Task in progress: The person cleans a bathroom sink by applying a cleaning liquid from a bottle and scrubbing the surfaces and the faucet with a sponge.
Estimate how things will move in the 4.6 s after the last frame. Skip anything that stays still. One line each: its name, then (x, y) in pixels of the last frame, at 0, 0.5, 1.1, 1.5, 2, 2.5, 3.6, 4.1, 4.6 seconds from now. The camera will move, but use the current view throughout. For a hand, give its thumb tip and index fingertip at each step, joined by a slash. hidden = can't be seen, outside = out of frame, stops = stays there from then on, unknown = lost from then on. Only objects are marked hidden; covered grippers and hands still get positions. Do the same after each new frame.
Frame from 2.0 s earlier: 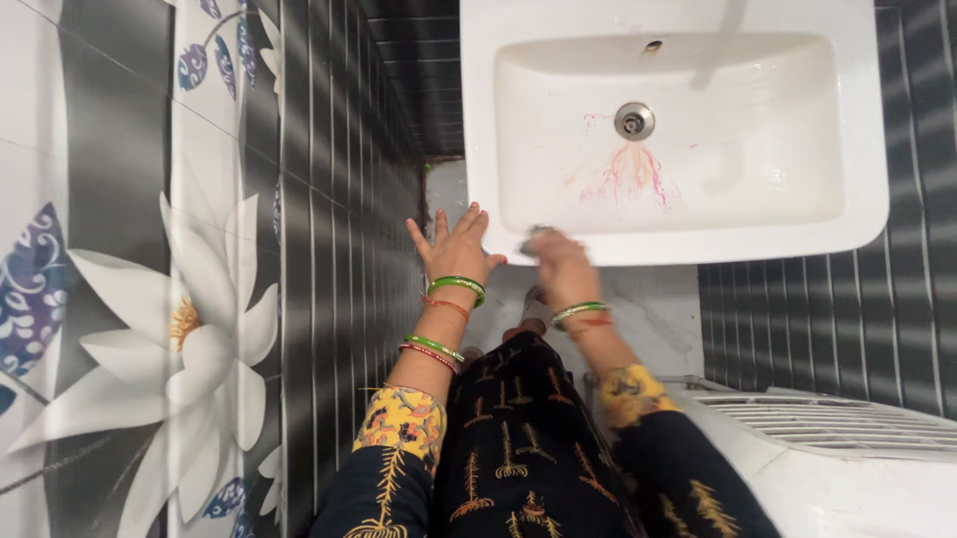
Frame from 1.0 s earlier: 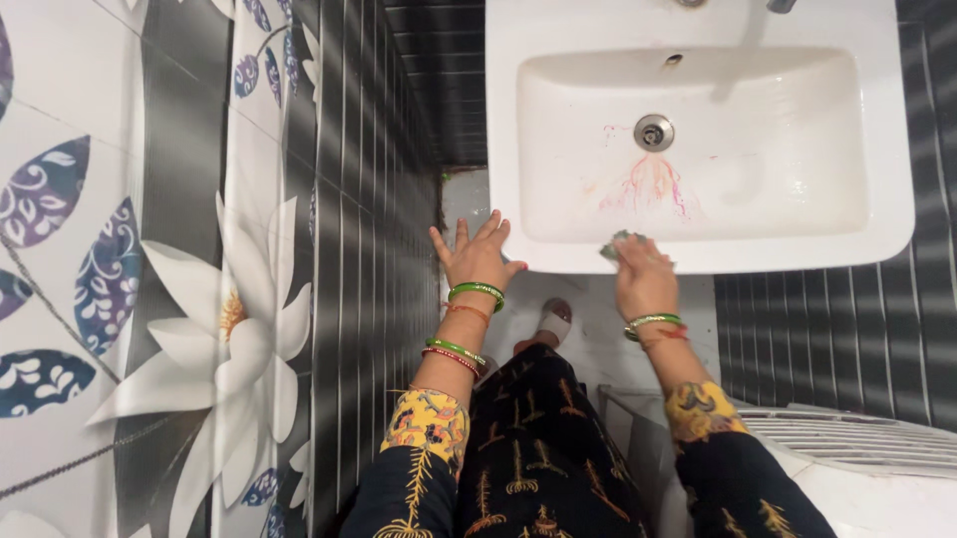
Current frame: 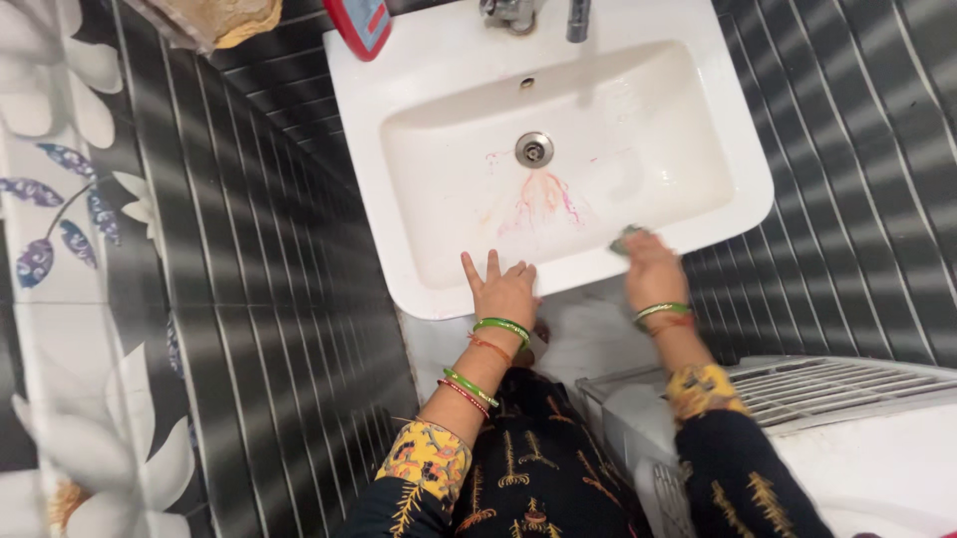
green scrub sponge: (628, 241) (645, 227) (699, 216) (658, 241) (686, 225) (753, 186) (741, 127) outside (668, 5)
left hand: (537, 298)/(529, 267) (555, 286)/(541, 248) (586, 270)/(581, 232) (607, 267)/(601, 225) (633, 254)/(629, 213) (645, 240)/(650, 194) (651, 184)/(654, 134) (636, 164)/(634, 109) (612, 157)/(601, 101)
right hand: (636, 252)/(625, 240) (658, 245)/(638, 234) (699, 224)/(690, 220) (665, 256)/(652, 248) (691, 240)/(677, 229) (741, 192)/(759, 181) (734, 126)/(747, 119) (710, 5)/outside (667, 28)/(661, 9)

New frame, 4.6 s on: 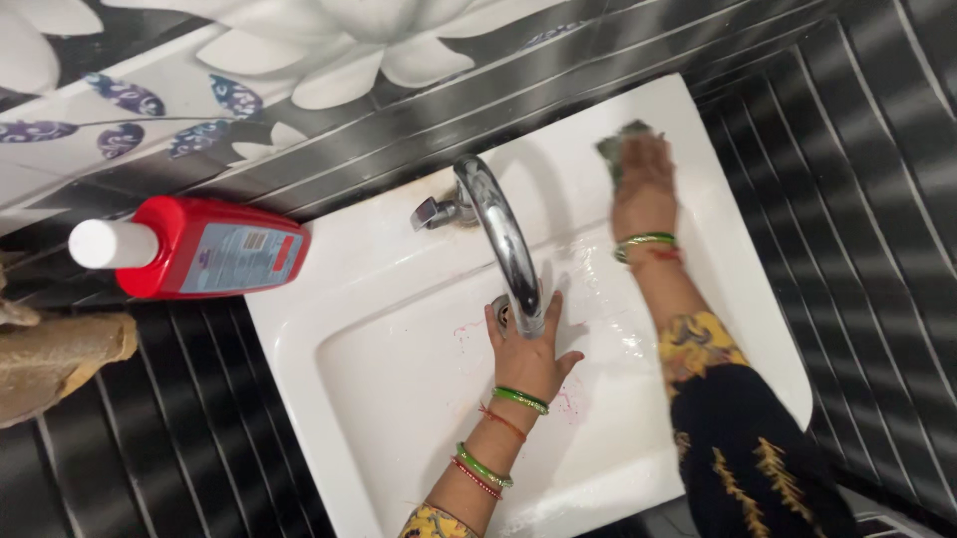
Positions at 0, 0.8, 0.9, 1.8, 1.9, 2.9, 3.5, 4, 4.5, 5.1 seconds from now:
green scrub sponge: (624, 146) (511, 206) (501, 213) (423, 207) (410, 212) (473, 240) (461, 179) (546, 246) (517, 294) (492, 309)
left hand: (581, 361)/(556, 295) (520, 382)/(484, 322) (495, 382)/(465, 328) (376, 328)/(360, 286) (365, 318)/(358, 278) (397, 322)/(378, 270) (438, 275)/(445, 228) (436, 284)/(426, 243) (481, 215)/(444, 183) (521, 218)/(467, 185)
right hand: (627, 176)/(616, 150) (524, 230)/(512, 198) (508, 248)/(500, 213) (402, 236)/(417, 199) (386, 245)/(390, 206) (478, 266)/(477, 247) (479, 181)/(452, 188) (580, 228)/(570, 221) (491, 285)/(514, 271) (501, 267)/(524, 226)

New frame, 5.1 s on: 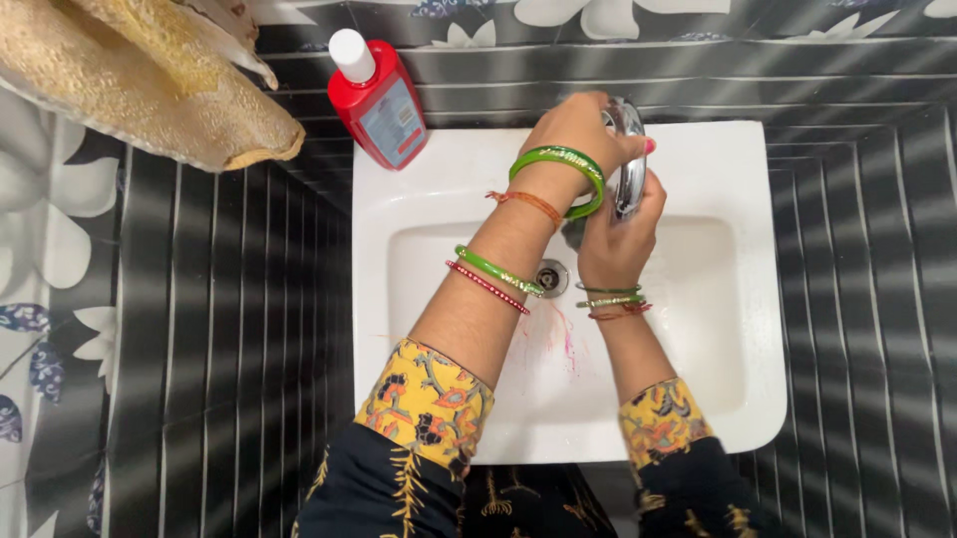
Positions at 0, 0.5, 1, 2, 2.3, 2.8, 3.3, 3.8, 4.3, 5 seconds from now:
green scrub sponge: (579, 229) (668, 191) (591, 107) (608, 109) (612, 191) (574, 139) (579, 131) (570, 140) (579, 157) (568, 144)
left hand: (652, 149)/(608, 118) (609, 175)/(607, 170) (575, 211)/(561, 183) (626, 216)/(602, 194) (627, 226)/(566, 183) (618, 229)/(549, 177) (566, 200)/(531, 152) (542, 153)/(540, 137) (538, 154)/(526, 146) (544, 156)/(526, 146)
right hand: (602, 195)/(635, 169) (663, 199)/(673, 186) (626, 91)/(595, 115) (593, 108)/(621, 84) (630, 194)/(625, 200) (562, 153)/(565, 140) (571, 143)/(582, 119) (561, 156)/(561, 120) (591, 172)/(598, 126) (590, 176)/(596, 148)

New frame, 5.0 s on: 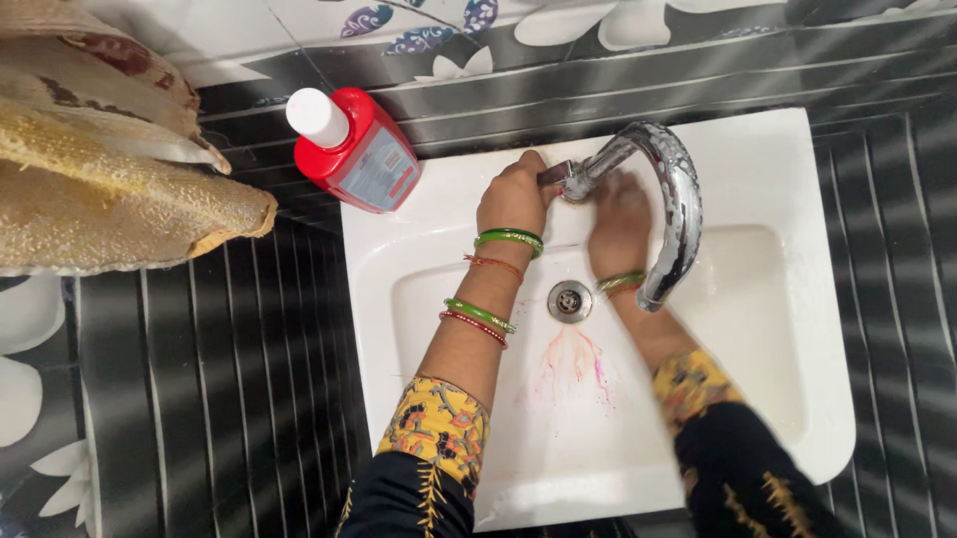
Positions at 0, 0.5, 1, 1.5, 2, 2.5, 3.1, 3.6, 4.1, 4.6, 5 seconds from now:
green scrub sponge: (585, 172) (575, 164) (575, 218) (531, 215) (502, 187) (495, 220) (391, 417) (355, 461) hidden hidden hidden
left hand: (558, 187)/(538, 177) (542, 198)/(541, 174) (537, 173)/(542, 166) (482, 208)/(474, 188) (465, 253)/(447, 205) (360, 299)/(347, 271) (363, 394)/(376, 388) (307, 405)/(319, 401) (283, 390)/(263, 349) (310, 398)/(291, 359) (299, 407)/(281, 366)
right hand: (611, 203)/(615, 170) (553, 214)/(556, 185) (581, 242)/(572, 215) (515, 249)/(540, 207) (482, 208)/(494, 184) (499, 228)/(513, 199) (405, 415)/(378, 383) (373, 491)/(357, 480) (331, 462)/(331, 438) (345, 178)/(348, 152) (375, 458)/(367, 429)

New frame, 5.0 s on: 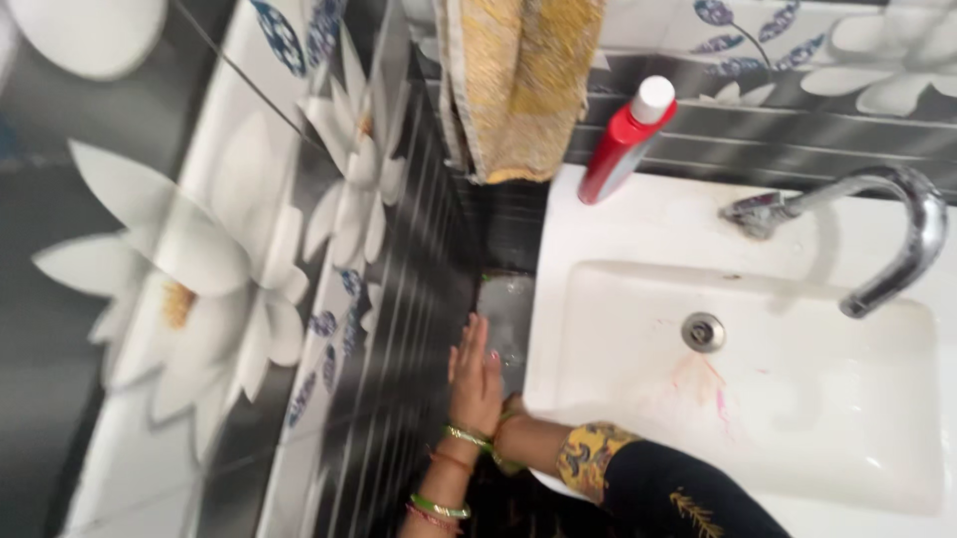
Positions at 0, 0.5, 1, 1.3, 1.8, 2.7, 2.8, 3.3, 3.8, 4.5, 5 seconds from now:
green scrub sponge: hidden (581, 448) (603, 470) (595, 476) (557, 434) (556, 285) (556, 280) (569, 271) (581, 283) (584, 286) (580, 276)
left hand: (493, 354)/(482, 317) (522, 374)/(523, 367) (554, 383)/(541, 359) (554, 354)/(546, 336) (543, 330)/(534, 293) (539, 286)/(530, 267) (537, 291)/(523, 267) (544, 295)/(529, 259) (546, 302)/(561, 261) (553, 322)/(560, 241) (550, 346)/(558, 238)
right hand: (492, 439)/(483, 413) (600, 467)/(574, 444) (620, 491)/(591, 466) (606, 491)/(578, 473) (553, 452)/(559, 409) (552, 293)/(574, 261) (551, 296)/(571, 260) (555, 280)/(587, 266) (570, 287)/(602, 275) (580, 296)/(610, 280) (567, 314)/(570, 275)

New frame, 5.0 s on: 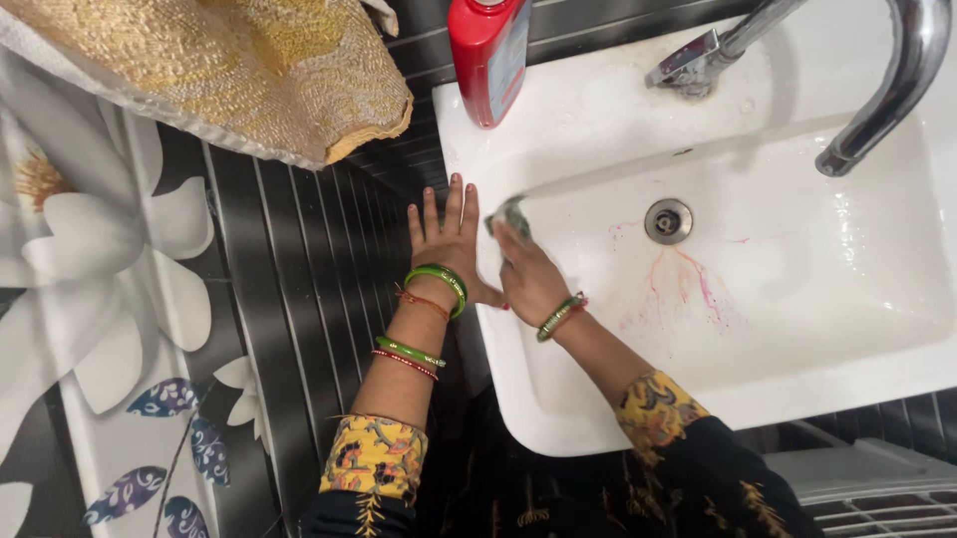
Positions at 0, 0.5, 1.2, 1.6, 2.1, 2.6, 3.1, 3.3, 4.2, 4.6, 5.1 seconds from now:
green scrub sponge: (510, 218) (520, 217) (503, 237) (513, 238) (553, 309) (580, 320) (569, 384) (644, 358) (777, 329) (585, 369) (720, 369)
left hand: (498, 311)/(468, 185) (500, 316)/(469, 185) (493, 321)/(471, 187) (494, 314)/(475, 183) (503, 311)/(477, 179) (512, 311)/(476, 186) (523, 366)/(505, 239) (525, 380)/(508, 251) (539, 395)/(530, 272) (542, 392)/(537, 274) (545, 394)/(541, 276)
right hand: (509, 266)/(498, 220) (490, 232)/(525, 196) (521, 255)/(497, 233) (525, 273)/(505, 235) (568, 338)/(534, 306) (588, 352)/(566, 344) (593, 399)/(567, 392) (645, 381)/(626, 367) (763, 344)/(757, 343) (603, 386)/(594, 396) (733, 398)/(722, 389)

